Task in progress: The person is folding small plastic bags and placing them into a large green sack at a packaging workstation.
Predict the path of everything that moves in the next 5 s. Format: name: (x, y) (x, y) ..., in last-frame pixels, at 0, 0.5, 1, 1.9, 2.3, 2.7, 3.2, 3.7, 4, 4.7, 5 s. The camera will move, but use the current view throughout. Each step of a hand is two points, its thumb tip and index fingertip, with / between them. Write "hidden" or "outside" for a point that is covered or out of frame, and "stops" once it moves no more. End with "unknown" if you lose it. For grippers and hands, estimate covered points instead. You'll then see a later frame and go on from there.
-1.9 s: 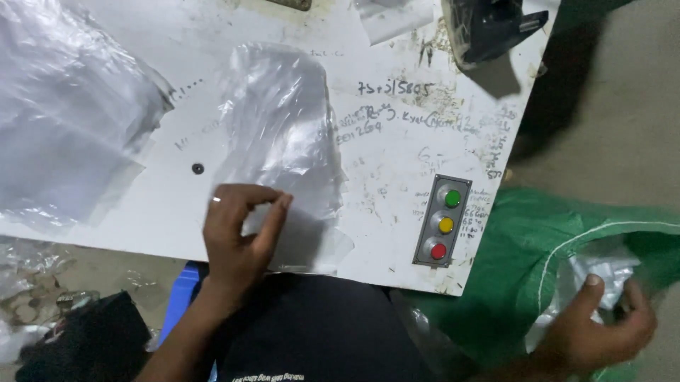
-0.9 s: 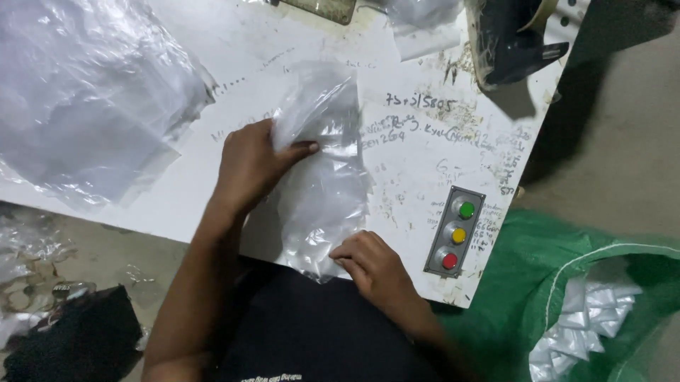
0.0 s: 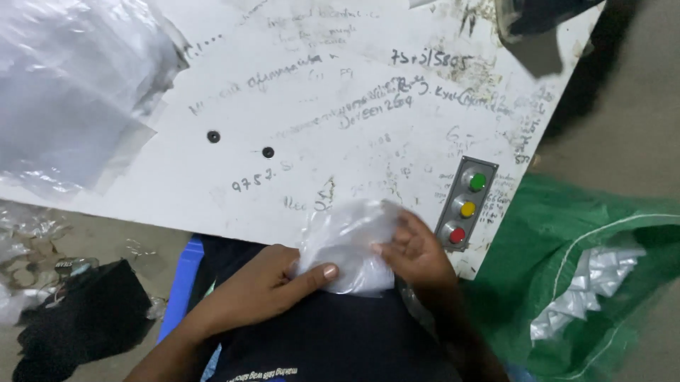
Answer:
stack of small clear plastic bags: (351, 249) (347, 260) (339, 183) (377, 210) (337, 226) (355, 219) (369, 201) (362, 163) (350, 181) (366, 137) (364, 156)
single clear plastic wrapper bag: hidden hidden hidden (99, 108) (292, 180) (306, 149) (321, 142) (337, 144) (335, 173) (355, 136) (358, 155)
left hand: (330, 264)/(286, 283) (333, 275)/(337, 234) (340, 204)/(340, 192) (120, 124)/(101, 142) (309, 187)/(304, 195) (329, 157)/(326, 174) (351, 173)/(345, 170) (370, 200)/(358, 195) (406, 243)/(402, 230) (367, 170)/(369, 127) (354, 141)/(364, 106)
right hand: (381, 249)/(392, 207) (389, 261)/(351, 226) (350, 235)/(370, 176) (376, 201)/(395, 168) (335, 226)/(339, 186) (350, 224)/(349, 186) (354, 209)/(365, 173) (363, 219)/(357, 219) (365, 239)/(357, 227) (374, 159)/(388, 141) (373, 171)/(388, 137)

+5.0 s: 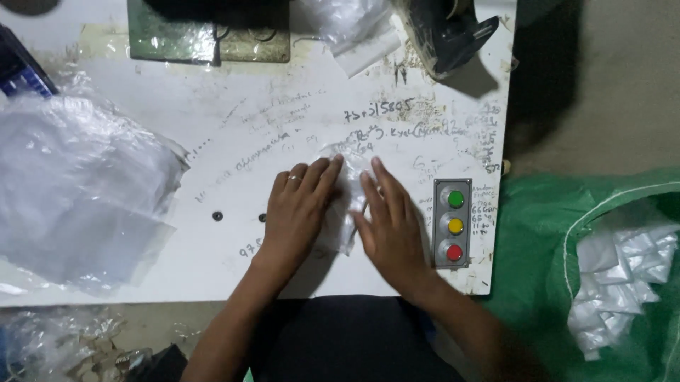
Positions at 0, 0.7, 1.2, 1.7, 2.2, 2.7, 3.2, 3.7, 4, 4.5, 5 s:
stack of small clear plastic bags: (338, 202) (330, 252) (336, 261) (333, 267) (330, 275) (310, 235) (320, 215) (352, 230) (350, 239) (649, 236) hidden
single clear plastic wrapper bag: (338, 202) (330, 252) (336, 261) (333, 267) (330, 275) (310, 235) (320, 215) (352, 230) (350, 239) (649, 236) hidden
left hand: (335, 190)/(335, 160) (316, 238)/(310, 235) (324, 251)/(323, 242) (318, 246)/(315, 242) (315, 262)/(305, 266) (329, 262)/(322, 271) (352, 244)/(345, 248) (348, 223)/(336, 220) (337, 218)/(332, 202) (293, 203)/(292, 188) outside
right hand: (351, 212)/(354, 182) (340, 253)/(337, 228) (343, 253)/(342, 228) (339, 244)/(347, 239) (355, 229)/(357, 211) outside/(506, 23) (443, 159)/(436, 174) (364, 222)/(374, 236) (346, 212)/(369, 224) (576, 236)/(605, 239) (325, 102)/(315, 58)

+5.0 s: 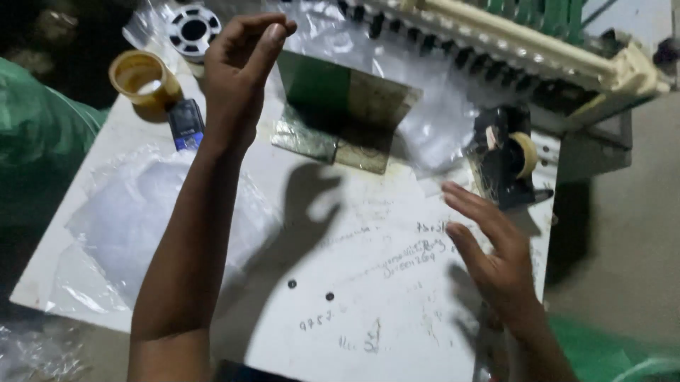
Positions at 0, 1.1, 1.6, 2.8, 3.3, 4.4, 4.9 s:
stack of small clear plastic bags: (438, 125) (436, 128) (456, 196) outside (420, 371) (436, 349) (427, 346)
stack of small clear plastic bags: (313, 37) (287, 45) (221, 35) (359, 256) stops
single clear plastic wrapper bag: hidden hidden hidden hidden hidden (247, 306) (260, 296)
left hand: (281, 35)/(287, 26) (277, 11)/(260, 23) (237, 71)/(180, 51) outside (408, 372)/(410, 361) (241, 287)/(242, 289) (237, 285)/(236, 290)
right hand: (452, 226)/(449, 195) (475, 130)/(460, 134) (464, 220)/(490, 214) outside outside/(413, 348) (427, 358)/(433, 339) (421, 357)/(424, 335)

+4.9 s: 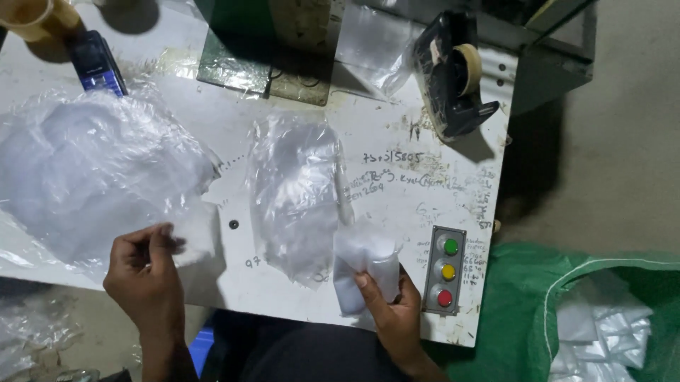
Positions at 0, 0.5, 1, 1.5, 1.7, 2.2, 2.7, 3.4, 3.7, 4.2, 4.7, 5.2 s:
stack of small clear plastic bags: (367, 267) (364, 263) (312, 278) (317, 291) (351, 285) (390, 275) (423, 247) (381, 276) (382, 289) (381, 290) (399, 275) (378, 221)
single clear plastic wrapper bag: (191, 233) (191, 229) (290, 268) (313, 279) (347, 276) (380, 255) (423, 247) (381, 276) (382, 289) (381, 290) (399, 275) (378, 221)
left hand: (161, 223)/(162, 229) (167, 226)/(167, 225) (291, 268)/(299, 253) (309, 262)/(311, 267) (352, 273)/(346, 272) (368, 256)/(366, 249) (400, 278)/(411, 256) (369, 263)/(374, 248) (373, 274)/(374, 258) (379, 269)/(374, 258) (390, 271)/(385, 265) (396, 241)/(391, 247)
right hand: (360, 278)/(367, 259) (361, 273)/(366, 254) (314, 283)/(317, 258) (337, 307)/(323, 278) (353, 301)/(346, 263) (407, 297)/(399, 255) (448, 267)/(444, 245) (386, 308)/(384, 281) (393, 278)/(397, 260) (398, 273)/(396, 260) (445, 226)/(442, 209) (488, 116)/(493, 135)

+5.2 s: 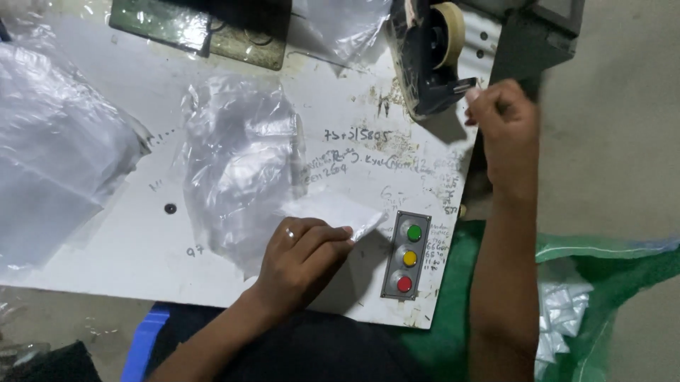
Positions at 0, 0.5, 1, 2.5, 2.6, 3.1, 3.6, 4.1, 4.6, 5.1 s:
stack of small clear plastic bags: (335, 215) (341, 223) (580, 380) hidden hidden hidden hidden hidden hidden hidden
stack of small clear plastic bags: (239, 170) (239, 170) (239, 170) (239, 170) (239, 170) (304, 300) (270, 308) (323, 201) (314, 232) (321, 232)
single clear plastic wrapper bag: (335, 215) (341, 223) (580, 380) hidden hidden hidden hidden hidden hidden hidden
left hand: (354, 239)/(349, 245) (377, 246)/(372, 252) (351, 278)/(344, 272) (253, 202)/(153, 175) (258, 191)/(156, 159) (264, 318)/(264, 301) (252, 340)/(223, 286) (270, 257)/(259, 230) (98, 235)/(92, 242) (84, 215)/(69, 226)
right hand: (463, 94)/(467, 117) (391, 243)/(386, 259) (547, 346)/(569, 377) (320, 155)/(351, 129) (281, 177)/(319, 142) (431, 318)/(392, 272) (296, 313)/(282, 317) (309, 246)/(318, 218) (291, 245)/(303, 218) (297, 249)/(318, 221)

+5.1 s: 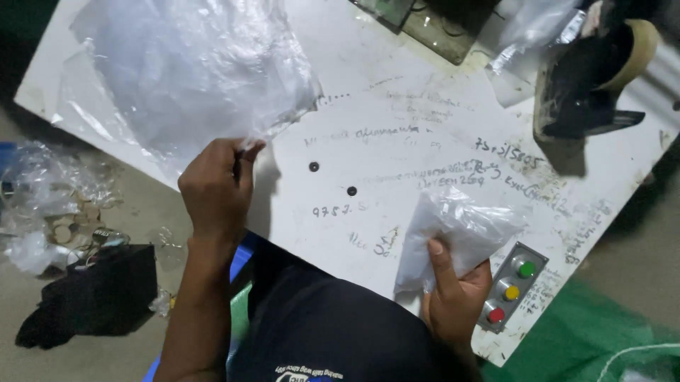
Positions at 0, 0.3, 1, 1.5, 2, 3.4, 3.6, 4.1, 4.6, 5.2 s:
stack of small clear plastic bags: (457, 236) (399, 242) (403, 194) (417, 215) (433, 201) (394, 233) (393, 257) (392, 258) (405, 220) (408, 210)
single clear plastic wrapper bag: (250, 127) (337, 198) (400, 180) (409, 193) (425, 199) (392, 234) (390, 258) (390, 258) (401, 218) (406, 210)
left hand: (260, 142)/(246, 147) (348, 210)/(339, 202) (408, 228)/(406, 230) (411, 204)/(410, 203) (419, 228)/(420, 212) (397, 216)/(395, 213) (390, 232)/(392, 228) (398, 237)/(391, 228) (402, 247)/(394, 253) (420, 252)/(412, 253)
right hand: (434, 243)/(456, 224) (390, 251)/(397, 235) (401, 247)/(402, 242) (405, 249)/(414, 215) (480, 220)/(479, 206) (391, 263)/(402, 235) (405, 252)/(414, 232) (408, 243)/(416, 235) (641, 83)/(627, 108) (476, 228)/(474, 249)

